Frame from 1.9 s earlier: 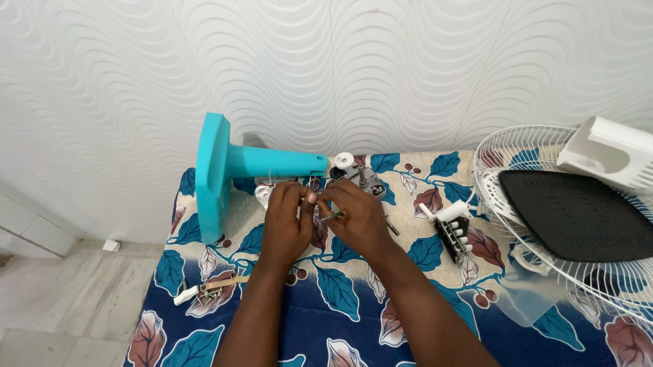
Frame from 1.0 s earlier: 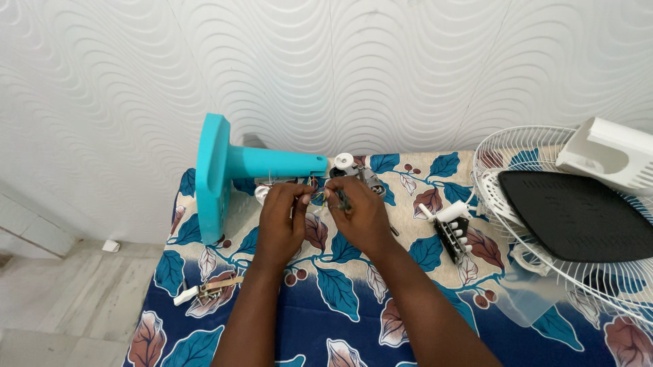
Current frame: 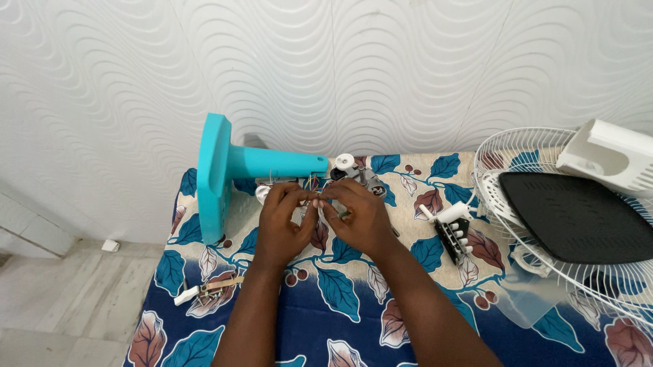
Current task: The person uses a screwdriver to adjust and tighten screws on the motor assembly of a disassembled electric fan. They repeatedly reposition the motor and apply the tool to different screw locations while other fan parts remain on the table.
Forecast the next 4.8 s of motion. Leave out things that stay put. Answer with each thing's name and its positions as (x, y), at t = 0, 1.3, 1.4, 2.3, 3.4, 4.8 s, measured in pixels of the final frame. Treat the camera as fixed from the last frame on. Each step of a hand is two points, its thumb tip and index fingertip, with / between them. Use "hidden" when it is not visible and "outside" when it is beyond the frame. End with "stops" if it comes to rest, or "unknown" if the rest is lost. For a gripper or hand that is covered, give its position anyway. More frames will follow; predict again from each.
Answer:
small green screwdriver: (343, 214) (332, 219) (332, 219) (338, 206) (325, 222) (324, 207)

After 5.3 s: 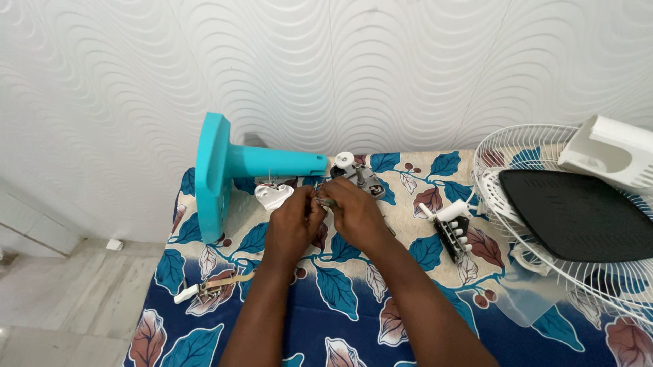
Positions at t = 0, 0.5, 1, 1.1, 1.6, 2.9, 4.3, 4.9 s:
small green screwdriver: (324, 202) (320, 199) (316, 199) (316, 199) (320, 201) (326, 204) (332, 203) (338, 205)
left hand: (318, 202)/(312, 191) (317, 196)/(308, 193) (315, 196)/(303, 196) (317, 196)/(304, 194) (316, 201)/(305, 192) (315, 202)/(310, 195) (305, 194)/(301, 193) (315, 203)/(312, 192)
right hand: (332, 202)/(322, 190) (329, 200)/(321, 191) (322, 194)/(321, 191) (322, 194)/(321, 190) (326, 198)/(322, 189) (325, 198)/(320, 189) (328, 197)/(324, 188) (322, 200)/(322, 191)

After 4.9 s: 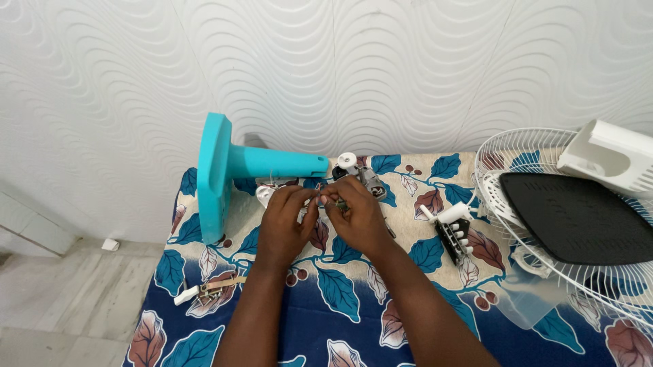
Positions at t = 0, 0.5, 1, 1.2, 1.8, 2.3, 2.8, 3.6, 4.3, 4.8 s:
grey metal fan motor: (363, 181) (363, 181) (363, 181) (363, 181) (363, 181) (359, 183) (360, 185) (352, 193) stops
small green screwdriver: (340, 205) (334, 205) (331, 209) (335, 203) (394, 179) hidden hidden (389, 168) (378, 170) hidden
white plastic mounting bracket: (265, 194) (265, 194) (265, 194) (265, 194) (265, 194) (265, 188) (265, 192) (268, 195) (254, 191) (251, 200)
left hand: (317, 203)/(314, 192) (318, 204)/(315, 193) (320, 205)/(311, 197) (299, 195)/(293, 190) (324, 211)/(319, 193) (309, 195)/(296, 190) (302, 186)/(297, 197) (277, 185)/(270, 178) (269, 196)/(266, 174) (294, 191)/(290, 177)
right hand: (324, 200)/(323, 191) (325, 201)/(324, 191) (324, 203)/(323, 196) (330, 195)/(330, 188) (379, 158)/(381, 165) (341, 188)/(374, 166) (356, 179)/(373, 167) (368, 175)/(365, 189) (363, 179)/(377, 188) (335, 186)/(377, 190)

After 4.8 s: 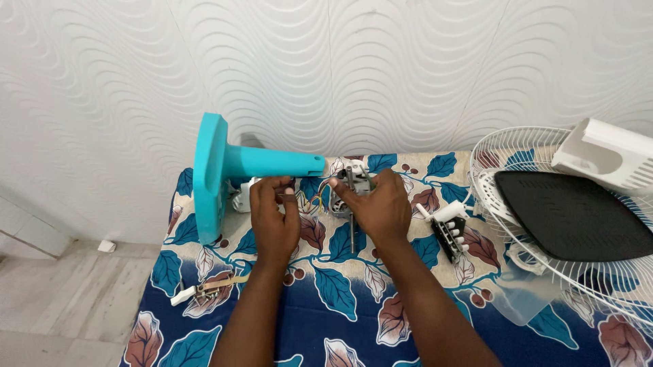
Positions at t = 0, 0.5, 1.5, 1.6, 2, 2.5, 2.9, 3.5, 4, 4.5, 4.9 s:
grey metal fan motor: (349, 192) (353, 193) (347, 197) (348, 199) (350, 199) (340, 198) (338, 188) (338, 181) (341, 183) (340, 194) (335, 197)
small green screwdriver: hidden hidden (386, 187) (392, 187) (398, 182) hidden hidden hidden hidden (365, 209) (361, 217)
bundle of thin coloured wires: (313, 195) (318, 195) (277, 188) stops
left hand: (290, 190)/(286, 177) (300, 193)/(296, 179) (350, 223)/(331, 191) (346, 228)/(329, 189) (331, 226)/(320, 191) (348, 225)/(315, 183) (343, 220)/(308, 183) (325, 210)/(306, 182) (304, 191)/(314, 185) (314, 204)/(313, 196) (308, 203)/(306, 193)
right hand: (331, 185)/(373, 189) (341, 179)/(364, 188) (370, 176)/(376, 190) (376, 176)/(381, 191) (383, 169)/(374, 185) (376, 178)/(368, 181) (359, 196)/(368, 161) (346, 203)/(369, 158) (350, 205)/(374, 166) (348, 219)/(365, 201) (346, 229)/(352, 210)

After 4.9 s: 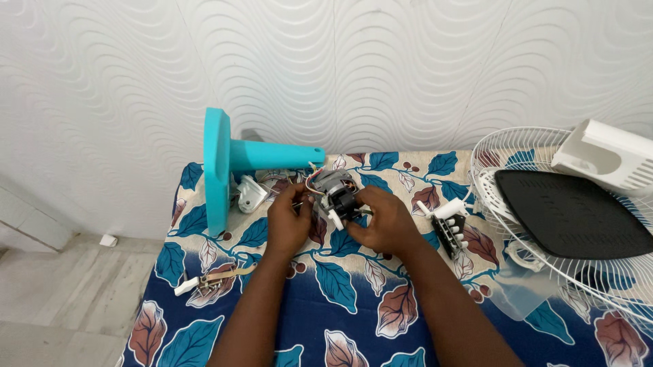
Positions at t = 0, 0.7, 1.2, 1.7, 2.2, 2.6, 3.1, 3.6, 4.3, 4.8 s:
small green screwdriver: (362, 212) (365, 207) (370, 204) (363, 208) (300, 260) (281, 248) (279, 250) (279, 247) stops
white plastic knob: (187, 286) (187, 286) (187, 286) (187, 286) (187, 286) (192, 278) (188, 279) (185, 279) (195, 261) (201, 257)
left hand: (310, 199)/(308, 188) (297, 206)/(299, 191) (298, 203)/(295, 200) (290, 240)/(289, 215) (245, 261)/(248, 247) (181, 266)/(185, 255) (196, 276)/(207, 261) (194, 283)/(197, 260) (182, 265)/(179, 250) (195, 273)/(199, 264)
right hand: (348, 224)/(354, 205) (349, 210)/(356, 215) (350, 200)/(360, 203) (345, 197)/(355, 192) (289, 267)/(289, 249) (278, 256)/(290, 242) (274, 252)/(288, 242) stops

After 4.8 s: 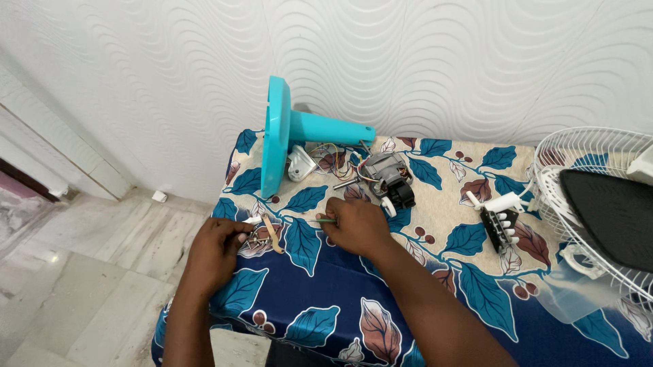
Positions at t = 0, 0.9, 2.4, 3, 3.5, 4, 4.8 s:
small green screwdriver: (325, 220) (325, 220) (325, 220) (325, 221) (335, 211) (366, 193) (429, 176)
left hand: (245, 235)/(248, 227) (245, 239)/(252, 227) (243, 244)/(241, 228) (247, 244)/(244, 233) (278, 225)/(270, 223) (347, 184)/(336, 177) (412, 225)/(390, 161)
right hand: (323, 224)/(330, 216) (322, 224)/(331, 217) (322, 225)/(330, 218) (321, 225)/(330, 217) (317, 212)/(326, 214) (346, 186)/(341, 179) (410, 158)/(414, 152)

